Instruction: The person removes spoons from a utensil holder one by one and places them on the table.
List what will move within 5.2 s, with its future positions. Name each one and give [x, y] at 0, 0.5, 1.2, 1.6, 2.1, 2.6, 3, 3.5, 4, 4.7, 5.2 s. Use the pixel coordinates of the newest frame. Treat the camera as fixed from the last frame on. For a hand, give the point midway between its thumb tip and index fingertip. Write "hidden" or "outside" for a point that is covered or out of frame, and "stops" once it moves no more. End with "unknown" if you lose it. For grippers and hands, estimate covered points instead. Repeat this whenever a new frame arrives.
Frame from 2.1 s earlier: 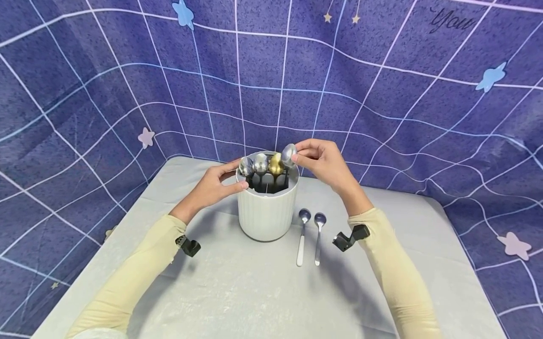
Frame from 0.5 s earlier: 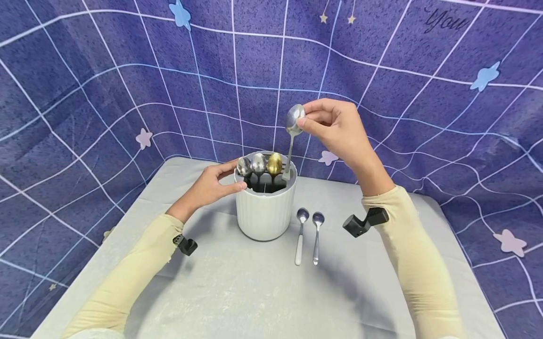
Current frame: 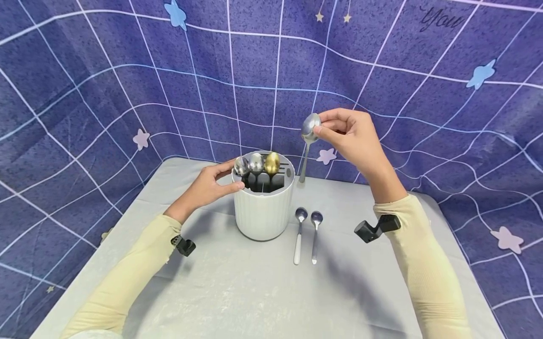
silver oval teaspoon: [306, 150] [318, 164] [329, 187] [330, 202] [331, 216] [334, 226] [335, 229] [334, 234] [333, 238] [332, 240] [333, 245]
right hand: [308, 127] [320, 140] [329, 163] [331, 177] [332, 189] [332, 200] [331, 205] [330, 210] [328, 214] [329, 217] [335, 216]

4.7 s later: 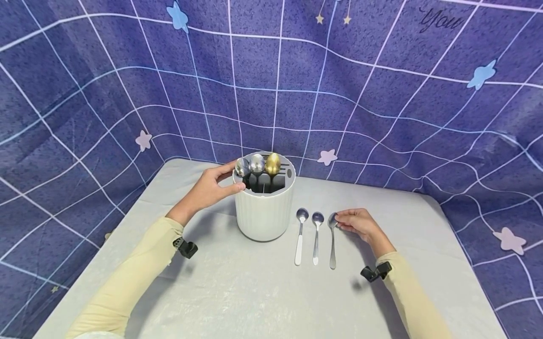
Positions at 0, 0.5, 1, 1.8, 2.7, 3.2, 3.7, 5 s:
right hand: [330, 217] [336, 217] [341, 212] [319, 174] [279, 158] [273, 160] [269, 162] [269, 170]

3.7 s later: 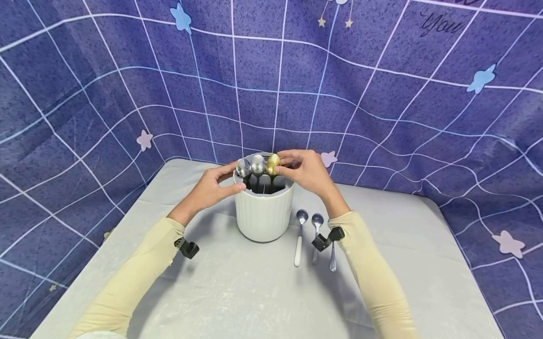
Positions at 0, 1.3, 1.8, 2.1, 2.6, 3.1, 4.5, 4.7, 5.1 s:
ornate gold spoon: [272, 175] [273, 179] [274, 178] [275, 175] [277, 165] [278, 157] [321, 163] [328, 167] [337, 181]
right hand: [270, 163] [270, 171] [271, 168] [272, 164] [275, 150] [278, 136] [322, 139] [328, 144] [336, 157]

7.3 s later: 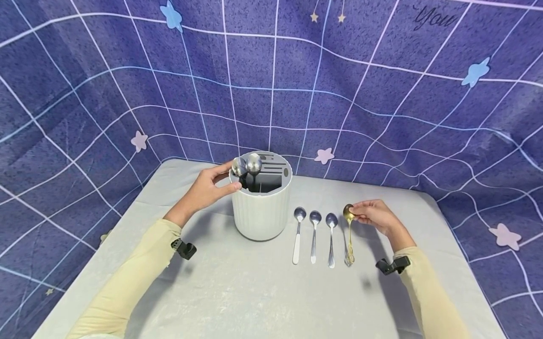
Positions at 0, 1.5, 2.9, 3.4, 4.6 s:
ornate gold spoon: [350, 234] [347, 242] [345, 246] stops
right hand: [344, 211] [341, 221] [341, 183] [308, 163] [253, 160]

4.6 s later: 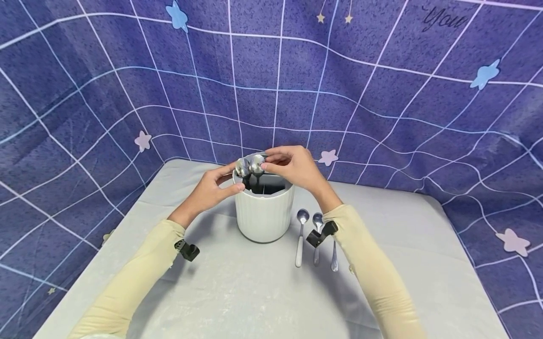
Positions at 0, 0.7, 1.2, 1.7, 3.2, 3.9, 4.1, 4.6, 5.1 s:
long-handled round silver spoon: [258, 175] [258, 175] [258, 176] [260, 176] [262, 162] [268, 151] [273, 145] [291, 141] [320, 143]
right hand: [257, 161] [255, 165] [256, 166] [257, 167] [261, 140] [270, 121] [274, 116] [294, 111] [325, 117]

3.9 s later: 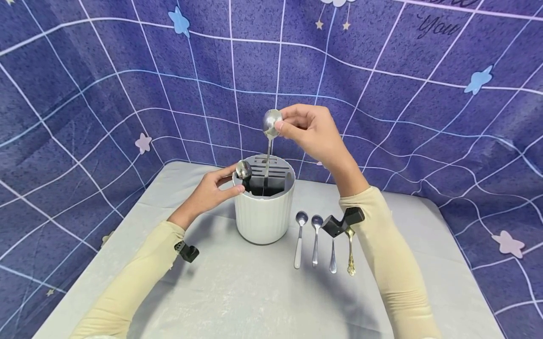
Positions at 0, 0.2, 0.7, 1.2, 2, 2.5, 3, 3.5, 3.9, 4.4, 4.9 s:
long-handled round silver spoon: [268, 153] [273, 147] [291, 143] [319, 146] [346, 167] [359, 176] [373, 195] [377, 218] [376, 234] [374, 242] [371, 248]
right hand: [270, 124] [274, 119] [294, 114] [323, 120] [351, 139] [363, 152] [375, 167] [377, 187] [371, 204] [369, 214] [365, 220]

